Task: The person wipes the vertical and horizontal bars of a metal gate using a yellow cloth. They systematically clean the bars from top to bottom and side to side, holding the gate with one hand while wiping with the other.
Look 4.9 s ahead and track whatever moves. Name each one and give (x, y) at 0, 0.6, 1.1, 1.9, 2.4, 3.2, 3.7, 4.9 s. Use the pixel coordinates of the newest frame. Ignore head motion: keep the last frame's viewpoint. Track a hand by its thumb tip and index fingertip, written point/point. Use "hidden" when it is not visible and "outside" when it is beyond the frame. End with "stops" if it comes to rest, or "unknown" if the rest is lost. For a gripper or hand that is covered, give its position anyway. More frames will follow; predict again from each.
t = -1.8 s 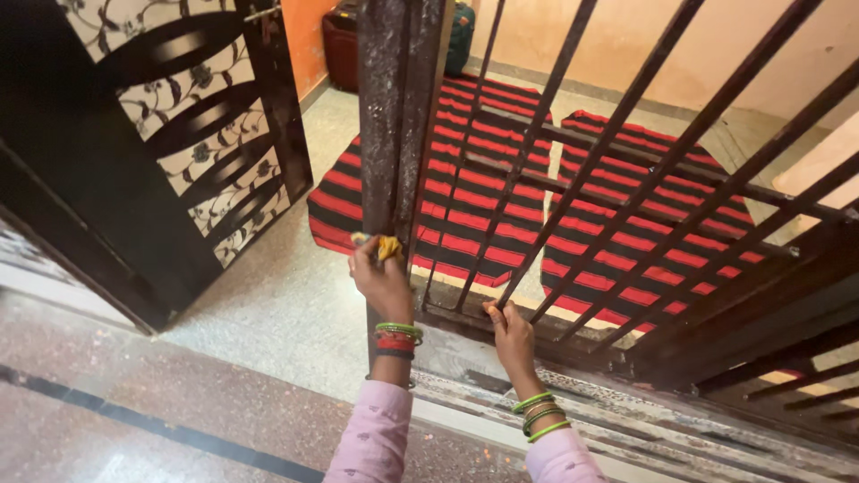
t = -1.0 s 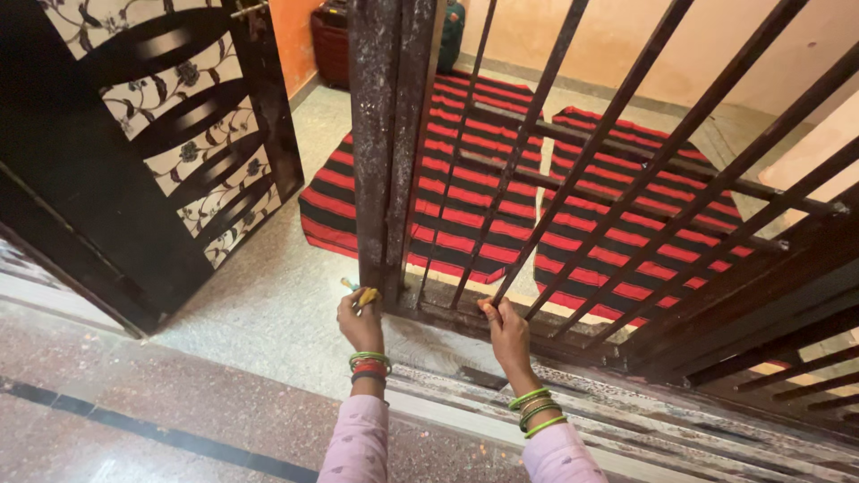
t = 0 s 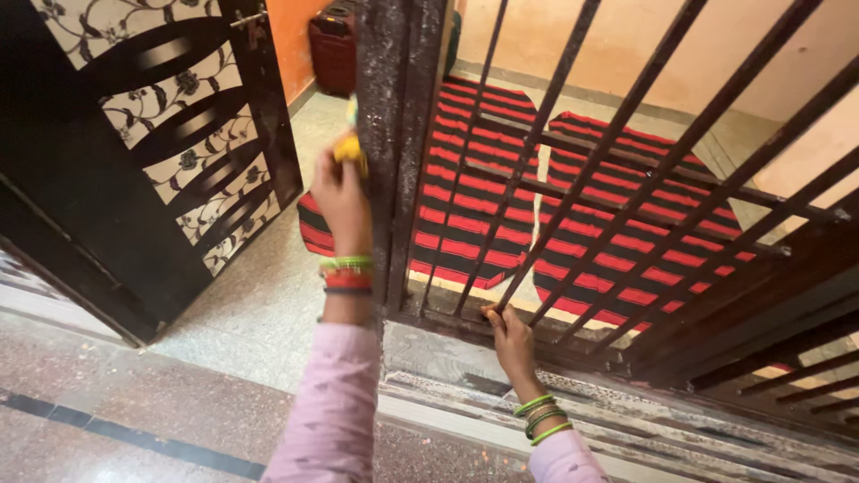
yellow cloth: (349, 148) (358, 255) (365, 169) (359, 259) (375, 161) (365, 189) (366, 218) (348, 164)
left hand: (348, 151)/(350, 133) (358, 259)/(358, 251) (370, 178)/(359, 152) (361, 265)/(357, 251) (381, 181)/(352, 141) (372, 196)/(344, 170) (368, 230)/(344, 199) (345, 164)/(346, 136)

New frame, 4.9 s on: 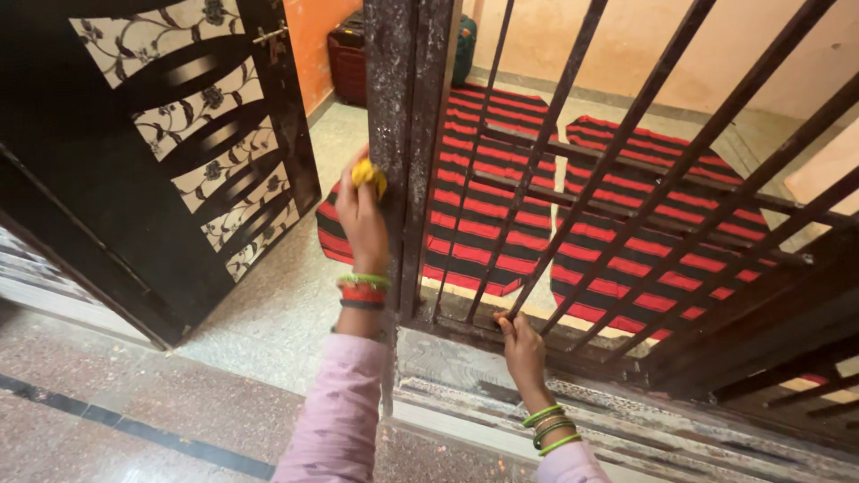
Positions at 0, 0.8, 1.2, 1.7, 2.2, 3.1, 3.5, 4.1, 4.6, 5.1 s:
yellow cloth: (368, 176) (361, 215) (400, 148) (389, 301) (419, 184) (439, 248) (462, 141) (443, 255) (433, 319) (467, 206)
left hand: (365, 176)/(366, 149) (367, 220)/(369, 203) (404, 157)/(377, 118) (398, 310)/(372, 285) (426, 186)/(395, 152) (418, 280)/(445, 258) (438, 164)/(447, 147) (426, 324)/(425, 304) (430, 324)/(429, 306) (466, 204)/(464, 174)

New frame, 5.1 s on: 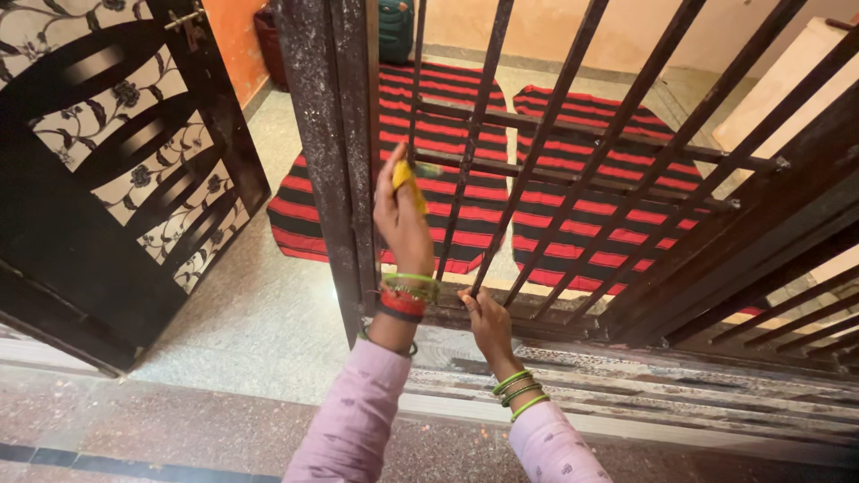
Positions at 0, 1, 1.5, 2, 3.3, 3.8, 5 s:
yellow cloth: (407, 181) (396, 288) (410, 185) (401, 258) (463, 204) (437, 296) (455, 201)
left hand: (405, 180)/(400, 148) (404, 291)/(396, 283) (418, 183)/(407, 156) (408, 263)/(403, 248) (467, 213)/(457, 182) (426, 300)/(428, 268) (450, 210)/(447, 193)

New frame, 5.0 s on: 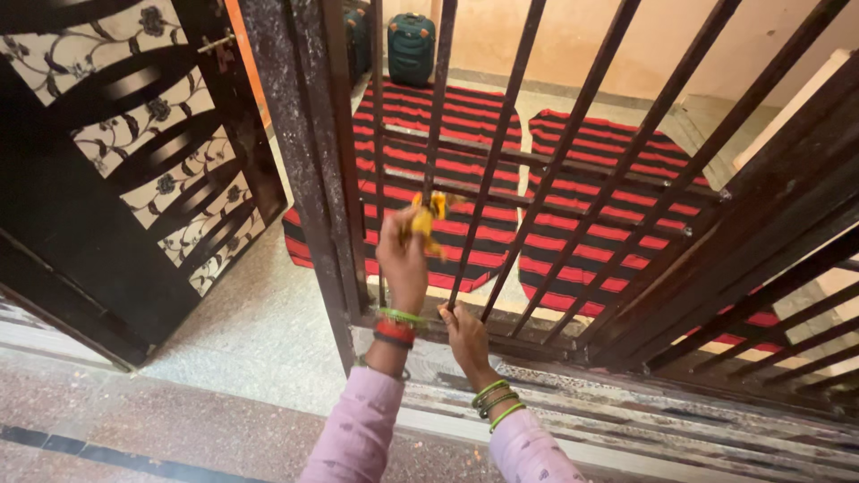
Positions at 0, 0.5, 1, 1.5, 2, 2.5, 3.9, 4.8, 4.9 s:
yellow cloth: (427, 219) (422, 307) (418, 303) (376, 313) (378, 318) (410, 331) (430, 323) (404, 310) (423, 316)
left hand: (422, 227)/(419, 211) (400, 324)/(405, 303) (393, 330)/(400, 303) (368, 321)/(370, 307) (379, 329)/(373, 318) (410, 330)/(417, 327) (402, 333)/(377, 302) (391, 346)/(376, 302) (390, 346)/(376, 302)
right hand: (444, 308)/(445, 306) (442, 309)/(446, 309) (443, 310)/(445, 309) (443, 311)/(446, 309) (442, 316)/(445, 312) (419, 354)/(418, 337) (424, 361)/(433, 323) (406, 355)/(403, 317) (420, 363)/(420, 318)

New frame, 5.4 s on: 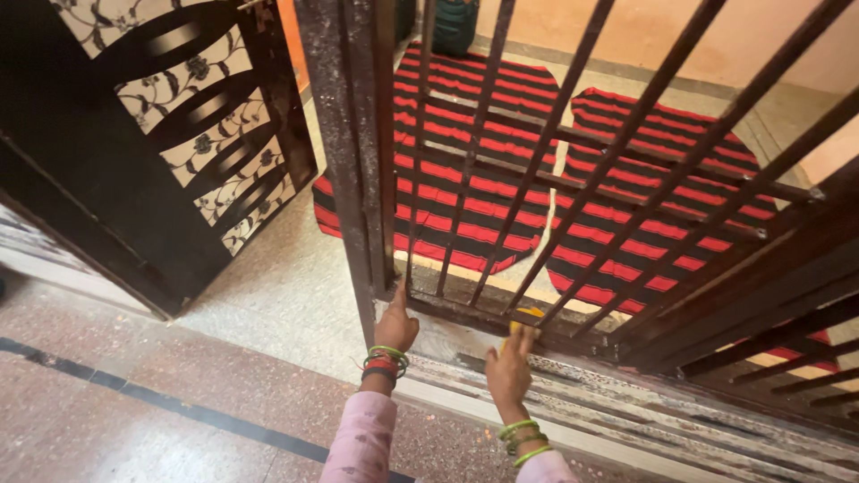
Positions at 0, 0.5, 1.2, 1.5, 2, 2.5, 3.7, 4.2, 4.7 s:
yellow cloth: (523, 321) (421, 283) (515, 326) (546, 330) (456, 297) (426, 295) (536, 320) (442, 297) (475, 318)
left hand: (410, 322)/(401, 276) (407, 316)/(400, 277) (410, 321)/(401, 278) (409, 321)/(399, 278) (407, 322)/(398, 277) (406, 321)/(398, 276) (413, 295)/(409, 290) stops
right hand: (492, 350)/(523, 324) (411, 331)/(418, 291) (508, 367)/(519, 323) (522, 358)/(546, 325) (446, 341)/(455, 301) (428, 340)/(429, 295) (508, 357)/(534, 327) (428, 342)/(437, 302) (458, 352)/(476, 312)

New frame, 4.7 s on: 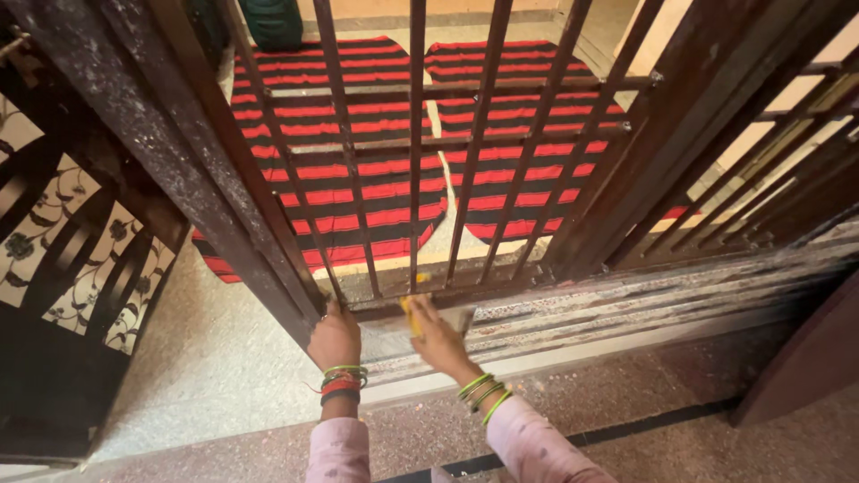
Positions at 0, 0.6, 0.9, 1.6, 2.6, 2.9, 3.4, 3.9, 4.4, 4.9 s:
yellow cloth: (413, 303) (509, 295) (450, 289) (359, 288) (496, 288) (422, 284) (359, 303) (482, 294) (456, 297) (359, 291)
right hand: (411, 342)/(412, 297) (492, 310)/(521, 278) (433, 327)/(448, 287) (365, 351)/(355, 310) (475, 309)/(494, 284) (402, 330)/(411, 288) (373, 345)/(363, 318) (480, 322)/(488, 285) (457, 320)/(466, 289) (374, 340)/(357, 312)

